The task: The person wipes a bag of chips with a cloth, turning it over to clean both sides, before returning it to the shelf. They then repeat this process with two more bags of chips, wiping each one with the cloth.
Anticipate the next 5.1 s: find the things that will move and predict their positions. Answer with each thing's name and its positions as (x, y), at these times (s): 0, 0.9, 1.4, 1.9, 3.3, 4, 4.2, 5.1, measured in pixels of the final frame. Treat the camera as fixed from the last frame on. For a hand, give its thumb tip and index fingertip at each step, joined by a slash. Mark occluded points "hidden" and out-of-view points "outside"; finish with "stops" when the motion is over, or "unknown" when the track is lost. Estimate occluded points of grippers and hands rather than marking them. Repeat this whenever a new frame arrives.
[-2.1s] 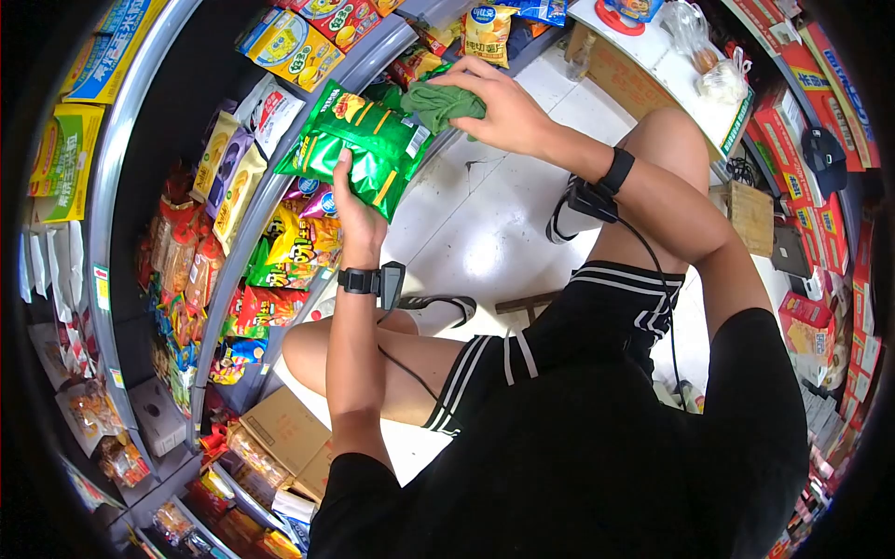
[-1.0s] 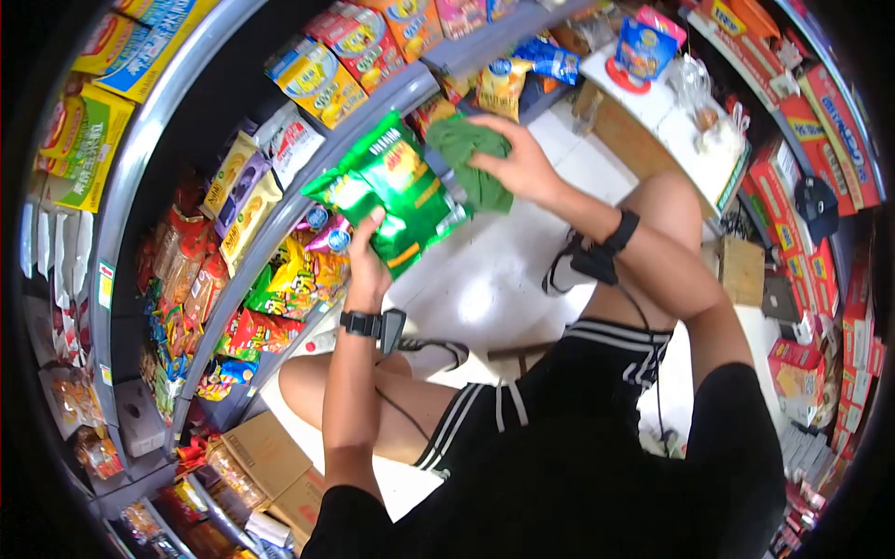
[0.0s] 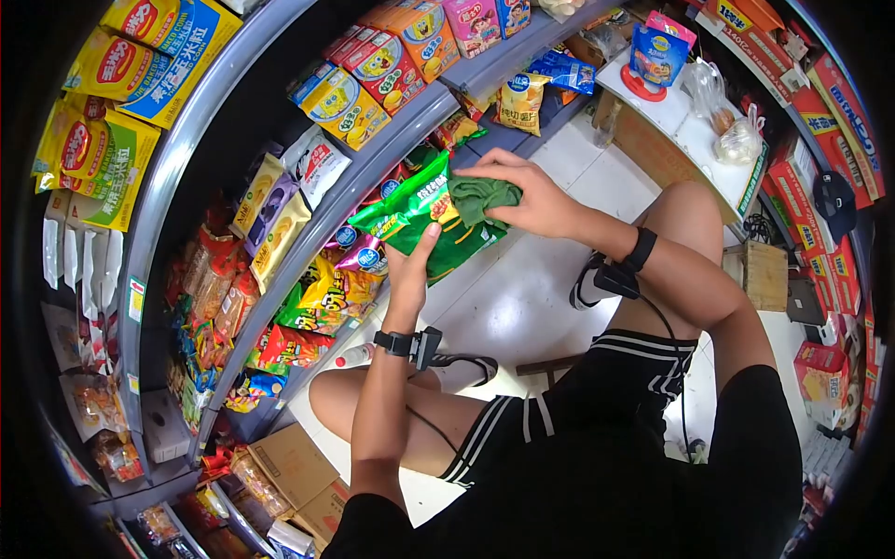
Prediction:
green cloth: (482, 197) (486, 179) (481, 211) (507, 224) (509, 258) (533, 265) (536, 284) (524, 271)
green chip bag: (428, 221) (431, 221) (413, 219) (422, 223) (474, 237) (504, 225) (492, 214) (444, 169)
left hand: (433, 225)/(417, 207) (431, 221)/(418, 203) (415, 221)/(404, 201) (391, 228)/(410, 205) (444, 218)/(473, 226) (509, 242)/(501, 233) (494, 233)/(479, 225) (450, 180)/(424, 180)
right hand: (492, 211)/(459, 173) (496, 192)/(472, 160) (500, 221)/(462, 197) (527, 229)/(498, 210) (526, 258)/(499, 249) (547, 257)/(536, 250) (537, 275)/(533, 266) (498, 308)/(497, 302)

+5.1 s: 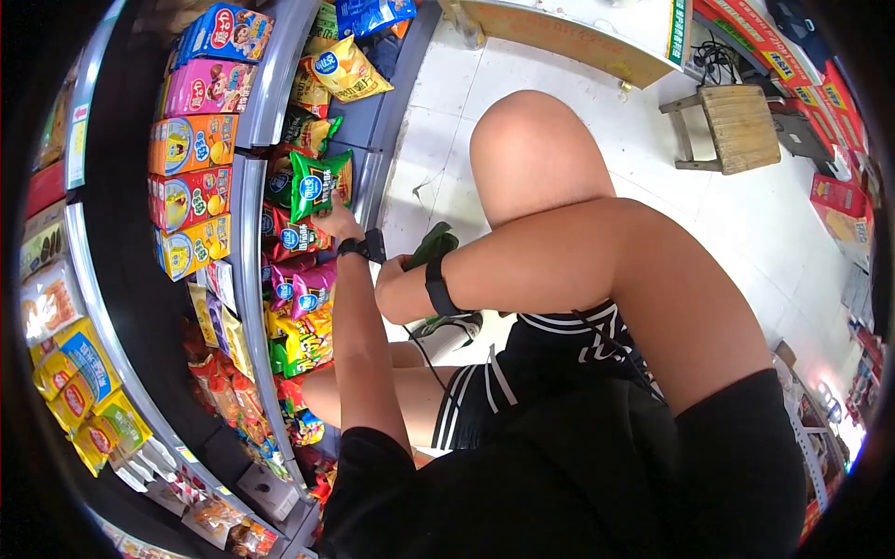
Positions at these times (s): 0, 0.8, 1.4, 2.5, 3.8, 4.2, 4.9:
green cloth: (432, 247) (427, 261) (414, 260) (411, 262) (416, 211) (415, 223) (335, 173)
green chip bag: (320, 184) (345, 174) (345, 174) (345, 174) (345, 174) (345, 174) (314, 143)
green and red barbecue chip bag: (310, 133) (310, 133) (314, 126) hidden (337, 259) (341, 312) (364, 304)
left hand: (333, 188)/(316, 200) (339, 145)/(293, 120) (316, 144)/(302, 107) (271, 149)/(257, 140) (318, 287)/(311, 289) (323, 336)/(315, 340) (358, 322)/(347, 320)
right hand: (420, 301)/(422, 290) (420, 316)/(426, 300) (397, 320)/(407, 300) (383, 315)/(385, 302) (413, 219)/(419, 210) (369, 211)/(402, 221) (312, 159)/(328, 154)

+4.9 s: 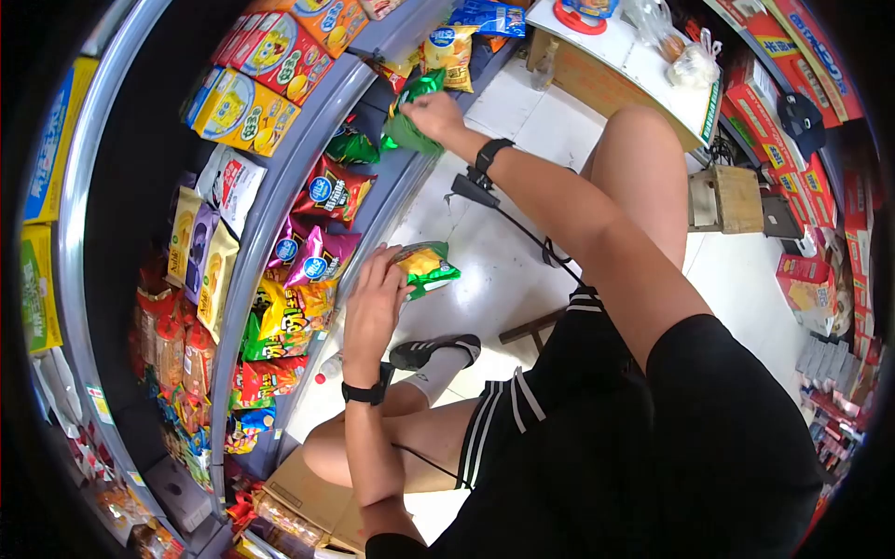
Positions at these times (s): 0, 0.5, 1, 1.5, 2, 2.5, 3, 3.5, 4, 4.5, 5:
green cloth: (411, 134) (393, 126) (440, 172) (502, 337) (441, 360) (383, 359) (320, 259) (275, 283) (274, 295) (276, 282) (285, 284)
green chip bag: (417, 92) (388, 99) (366, 105) stops
green and red barbecue chip bag: (422, 268) (406, 277) (360, 296) (423, 384) (346, 441) (317, 407) (292, 352) (298, 344) (284, 347) (293, 338) (297, 345)
left hand: (408, 288)/(397, 282) (398, 297)/(387, 288) (363, 326)/(345, 329) (415, 427)/(408, 439) (422, 490)/(413, 510) (299, 449)/(315, 402) (294, 379)/(298, 352) (303, 365)/(290, 345) (297, 359)/(271, 348) (265, 374)/(281, 329) (268, 370)/(287, 327)
right hand: (398, 109)/(410, 115) (357, 116)/(364, 96) (398, 183)/(424, 172) (416, 323)/(435, 357) (366, 414)/(368, 381) (333, 399)/(346, 358) (266, 250)/(282, 250) (239, 248)/(248, 258) (289, 324)/(259, 280) (282, 306)/(259, 267) (293, 308)/(270, 276)

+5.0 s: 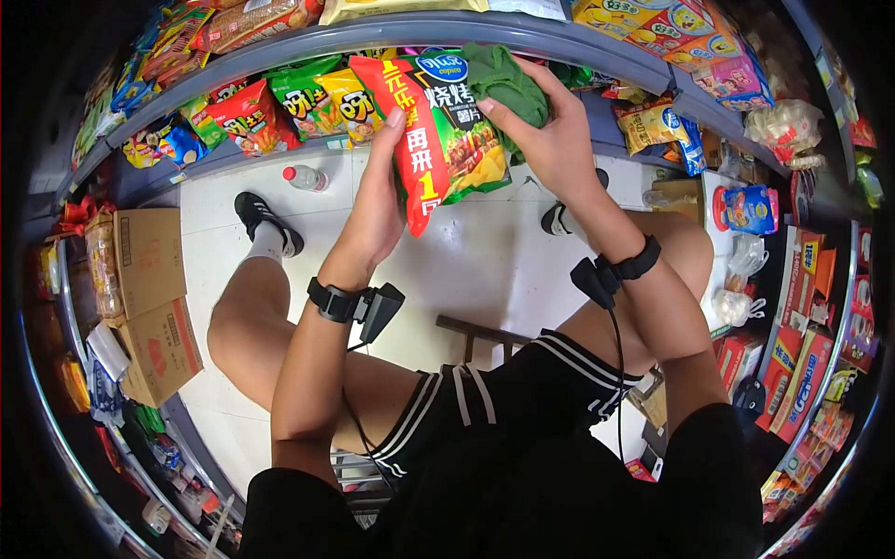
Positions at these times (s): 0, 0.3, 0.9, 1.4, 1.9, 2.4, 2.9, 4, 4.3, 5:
green cloth: (506, 87) (505, 89) (521, 76) (483, 115) (445, 203) (499, 120) (443, 218) (435, 190) (484, 119) (477, 131)
green and red barbecue chip bag: (435, 130) (433, 136) (435, 128) (430, 151) (402, 130) (442, 163) (416, 133) (430, 117) (434, 167) (371, 118)
left hand: (392, 107)/(429, 106) (402, 114)/(428, 112) (370, 105)/(430, 103) (395, 115)/(443, 116) (375, 133)/(410, 132) (422, 144)/(421, 131) (379, 140)/(418, 145) (456, 201)/(422, 142) (459, 207)/(432, 140) (402, 155)/(386, 115)
right hand: (483, 107)/(498, 65) (492, 112)/(500, 68) (510, 98)/(517, 53) (497, 155)/(476, 109) (480, 226)/(438, 225) (506, 151)/(495, 99) (478, 236)/(431, 239) (456, 214)/(415, 195) (489, 140)/(471, 92) (480, 165)/(461, 123)

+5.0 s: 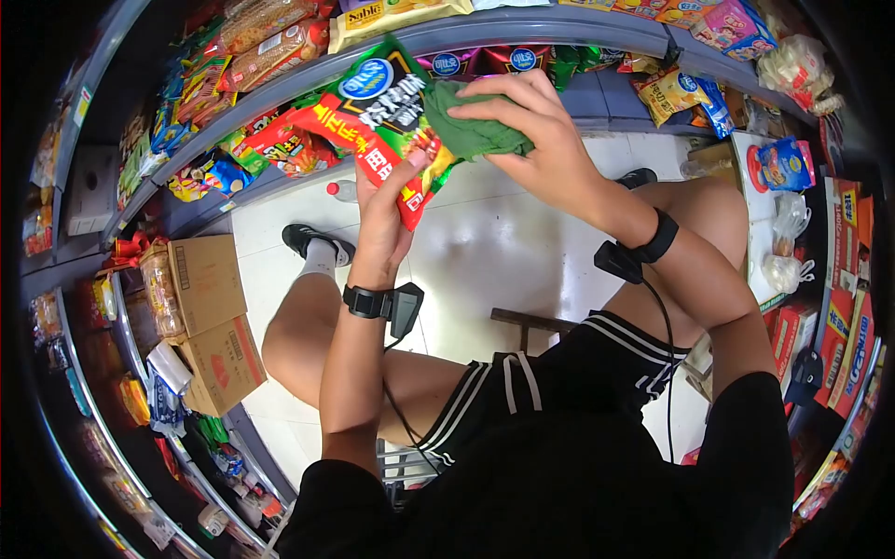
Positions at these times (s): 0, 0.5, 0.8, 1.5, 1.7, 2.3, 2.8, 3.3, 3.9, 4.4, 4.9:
green cloth: (475, 120) (445, 178) (497, 94) (493, 124) (482, 138) (452, 197) (495, 106) (484, 116) (454, 185) (458, 156) (466, 221)
green and red barbecue chip bag: (385, 126) (364, 126) (360, 118) (408, 116) (390, 141) (386, 140) (434, 175) (446, 190) (429, 162) (441, 193) (429, 167)
left hand: (415, 152)/(399, 122) (384, 148)/(380, 125) (372, 157)/(364, 124) (407, 161)/(341, 98) (344, 153)/(362, 109) (324, 167)/(385, 130) (398, 179)/(430, 143) (426, 171)/(445, 147) (394, 147)/(441, 138) (381, 143)/(441, 129) (373, 137)/(445, 132)
right hand: (486, 151)/(456, 115) (477, 193)/(432, 192) (514, 116)/(483, 86) (491, 129)/(466, 97) (487, 152)/(457, 113) (483, 210)/(432, 211) (507, 123)/(485, 75) (497, 139)/(468, 94) (479, 203)/(438, 196) (476, 182)/(437, 155) (500, 235)/(457, 232)

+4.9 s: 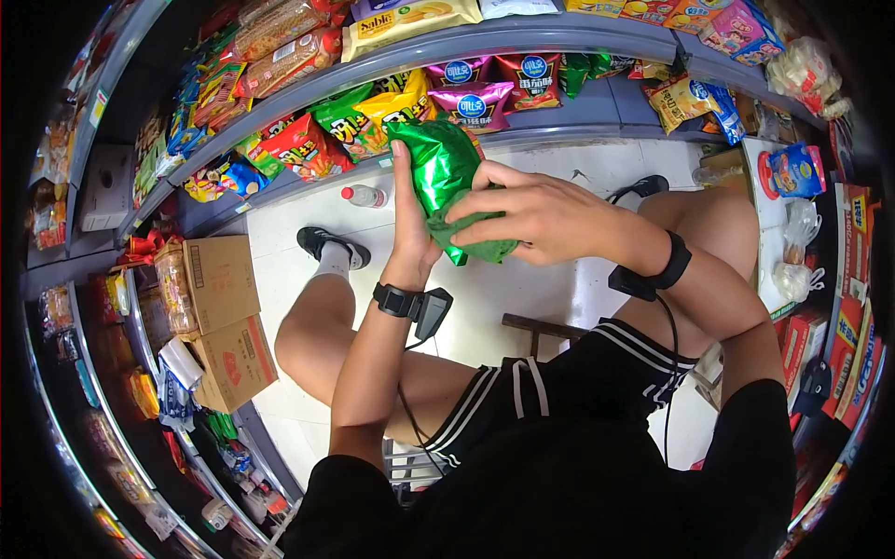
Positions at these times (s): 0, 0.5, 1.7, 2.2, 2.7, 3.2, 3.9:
green cloth: (475, 228) (474, 184) (467, 186) (490, 162) (492, 158) (501, 141) (496, 132)
green and red barbecue chip bag: (441, 175) (452, 193) (383, 170) (398, 173) (429, 161) (432, 154) (429, 152)
left hand: (386, 145)/(457, 140) (403, 143)/(469, 143) (316, 158)/(371, 128) (321, 152)/(370, 127) (394, 147)/(416, 130) (457, 164)/(431, 137) (435, 154)/(421, 129)
right hand: (509, 242)/(466, 239) (502, 203)/(457, 193) (500, 202)/(453, 197) (505, 178)/(471, 152) (504, 171)/(472, 144) (507, 155)/(480, 123) (511, 151)/(485, 119)

